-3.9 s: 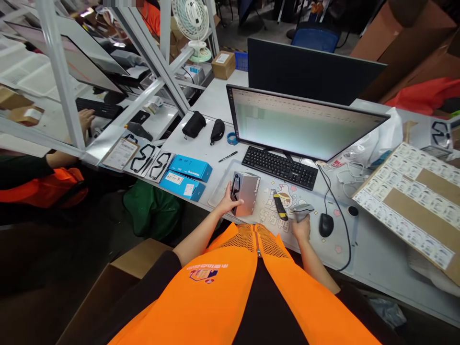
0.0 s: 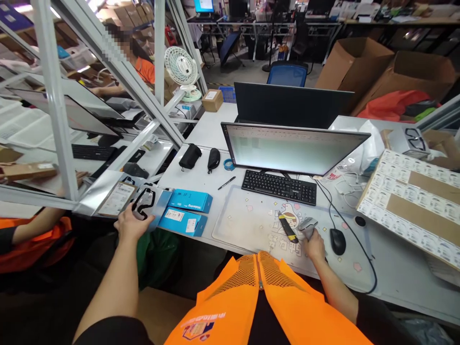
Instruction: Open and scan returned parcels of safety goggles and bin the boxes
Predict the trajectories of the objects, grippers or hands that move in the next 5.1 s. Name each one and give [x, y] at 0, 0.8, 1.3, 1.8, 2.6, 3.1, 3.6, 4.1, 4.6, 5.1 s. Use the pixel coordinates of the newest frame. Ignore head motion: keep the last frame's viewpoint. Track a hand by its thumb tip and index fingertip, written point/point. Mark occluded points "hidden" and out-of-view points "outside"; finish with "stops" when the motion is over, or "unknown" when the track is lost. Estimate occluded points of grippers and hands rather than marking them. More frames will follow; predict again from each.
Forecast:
blue goggles box with handwriting: [190, 201] [190, 201] [189, 201] [211, 193] [237, 231] [247, 239] [217, 203] [191, 191] stops
gray barcode scanner: [308, 226] [311, 227] [309, 227] [309, 227] [311, 223] [290, 217] [300, 225] [308, 230] [312, 228] [306, 228]
left hand: [154, 214]/[132, 204] [169, 208]/[158, 199] [204, 216]/[210, 191] [216, 202]/[216, 181] [215, 203]/[228, 203] [236, 216]/[247, 214] [219, 202]/[203, 188] [197, 192]/[182, 182] [186, 244]/[195, 217] [195, 235]/[203, 213]
right hand: [307, 238]/[313, 229] [306, 238]/[316, 229] [305, 238]/[316, 229] [305, 238]/[316, 229] [308, 231]/[311, 233] [286, 227]/[289, 230] [298, 232]/[300, 234] [306, 239]/[309, 243] [310, 237]/[312, 240] [304, 237]/[307, 240]

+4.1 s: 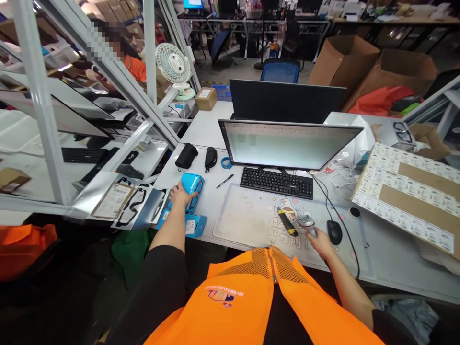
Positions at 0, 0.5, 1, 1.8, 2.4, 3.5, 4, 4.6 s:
blue goggles box with two white labels: [188, 224] [183, 218] [190, 224] [255, 230] [251, 235] [245, 225] [217, 214] [214, 215]
gray barcode scanner: [307, 223] [311, 222] [304, 222] [307, 215] [281, 230] [307, 216] [307, 219] [304, 217]
left hand: [197, 191]/[180, 181] [188, 243]/[195, 215] [196, 234]/[203, 212] [257, 242]/[255, 213] [237, 248]/[233, 219] [248, 239]/[244, 213] [217, 207]/[203, 198] [197, 192]/[185, 183]
right hand: [305, 232]/[308, 235] [309, 229]/[311, 233] [304, 229]/[306, 232] [306, 226]/[310, 230] [286, 242]/[287, 237] [304, 226]/[313, 217] [303, 228]/[314, 220] [280, 224]/[289, 213]

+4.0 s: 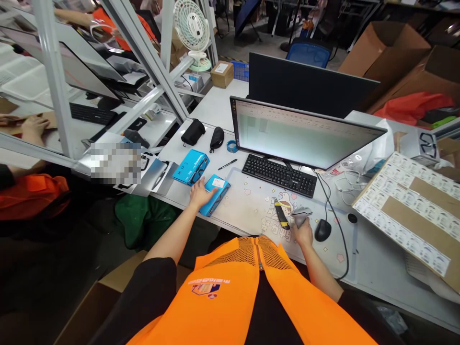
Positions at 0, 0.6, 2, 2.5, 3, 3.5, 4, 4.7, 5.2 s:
blue goggles box with handwriting: [191, 167] [190, 167] [180, 187] [177, 187] [169, 185] [164, 185] stops
blue goggles box with two white labels: [213, 195] [210, 196] [200, 192] [200, 194] [191, 187] stops
left hand: [215, 188]/[203, 177] [198, 170]/[187, 159] [180, 190]/[171, 180] [179, 189]/[171, 176] [181, 190]/[182, 179] [231, 202]/[229, 193] stops
right hand: [296, 223]/[308, 218] [274, 215]/[285, 207] [192, 195]/[207, 189] [191, 198]/[204, 190] [190, 196]/[201, 187] [314, 224]/[321, 218] [313, 228]/[324, 222] stops

